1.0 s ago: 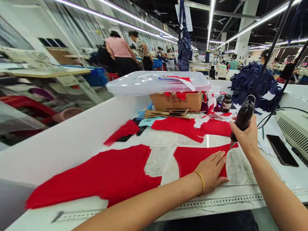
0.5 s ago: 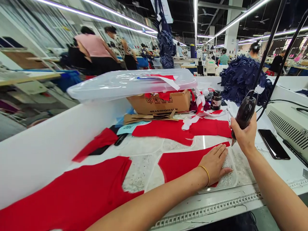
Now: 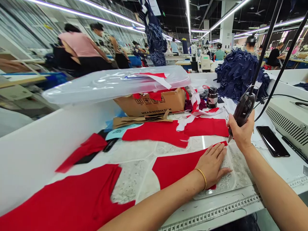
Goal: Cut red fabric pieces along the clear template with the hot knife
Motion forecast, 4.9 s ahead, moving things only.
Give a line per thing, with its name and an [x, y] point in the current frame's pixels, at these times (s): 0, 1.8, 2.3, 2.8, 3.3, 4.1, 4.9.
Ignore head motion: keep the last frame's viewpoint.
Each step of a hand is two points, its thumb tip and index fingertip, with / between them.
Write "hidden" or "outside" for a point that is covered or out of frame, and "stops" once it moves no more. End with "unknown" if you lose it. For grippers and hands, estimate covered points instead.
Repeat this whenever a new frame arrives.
black hot knife: [243, 112] [246, 148] [243, 154] [225, 159] [204, 164] [155, 169] [175, 178]
left hand: [233, 170]/[227, 149] [209, 218]/[212, 178] [209, 216]/[211, 178] [205, 209]/[207, 176] [155, 189]/[176, 173] [161, 189]/[176, 175] [154, 189]/[171, 175]
right hand: [228, 114]/[240, 114] [217, 157]/[228, 145] [211, 164]/[220, 155] unknown

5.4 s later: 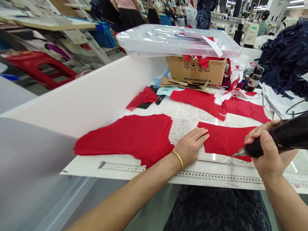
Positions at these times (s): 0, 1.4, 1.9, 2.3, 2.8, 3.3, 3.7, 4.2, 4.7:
black hot knife: [280, 137] [246, 97] [237, 95] [229, 94] [220, 92] [230, 102] [233, 107] [242, 108] [239, 91]
left hand: [196, 141]/[209, 136] [192, 148]/[205, 142] [194, 150]/[206, 144] [195, 151]/[207, 144] [198, 151]/[206, 146] [200, 153]/[205, 153] [198, 152]/[203, 154] [196, 152]/[202, 153] [202, 151]/[206, 145]
right hand: [259, 130]/[269, 123] [223, 99]/[234, 99] unknown

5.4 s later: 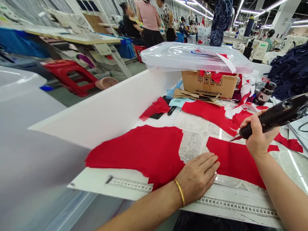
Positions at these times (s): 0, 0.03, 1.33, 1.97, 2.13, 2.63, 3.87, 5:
black hot knife: [272, 117] [272, 118] outside outside outside outside outside hidden
red fabric piece: [235, 161] [235, 161] [235, 161] [235, 161] [235, 161] [235, 161] [238, 160] [183, 164]
left hand: [216, 173]/[220, 165] [216, 173]/[220, 165] [216, 174]/[221, 167] [250, 189]/[260, 175] [254, 177]/[263, 166] [251, 175]/[262, 165] [219, 142]/[220, 141] [153, 153]/[158, 151]
right hand: [251, 114]/[257, 117] [252, 114]/[257, 118] [283, 119]/[286, 124] [296, 119]/[304, 119] [296, 119]/[306, 119] [297, 119]/[307, 123] [301, 121]/outside [224, 135]/[223, 138]

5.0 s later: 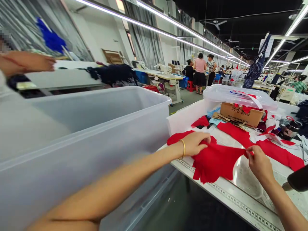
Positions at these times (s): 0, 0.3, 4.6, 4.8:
red fabric piece: [218, 159] [201, 152] hidden hidden
left hand: [204, 145]/[207, 145] [185, 123]/[189, 127] unknown
right hand: [247, 150]/[246, 152] [228, 145]/[226, 147] [268, 176]/[264, 177] [268, 176]/[264, 175]

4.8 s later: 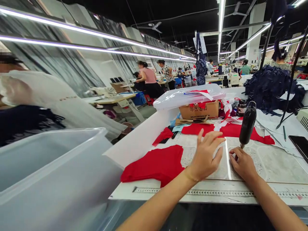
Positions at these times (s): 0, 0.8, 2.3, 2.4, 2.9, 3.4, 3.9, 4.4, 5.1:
red fabric piece: hidden hidden [221, 159] [220, 159] [222, 158] [220, 158] [223, 158] [226, 157] [227, 157]
right hand: [232, 155]/[229, 155] [230, 154]/[227, 156] [223, 149]/[221, 151] [219, 145]/[218, 146] [221, 138]/[220, 141] [228, 154]/[226, 157] [257, 164]/[255, 165] [268, 164]/[268, 164] [270, 165]/[272, 166]

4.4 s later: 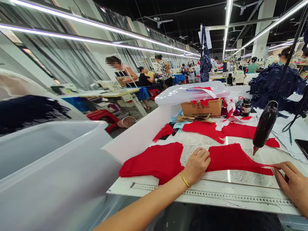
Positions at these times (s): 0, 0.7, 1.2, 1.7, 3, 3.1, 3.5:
left hand: [204, 156]/[206, 163] [206, 157]/[206, 163] [199, 158]/[201, 164] [198, 160]/[203, 162] [274, 215]/[271, 182] stops

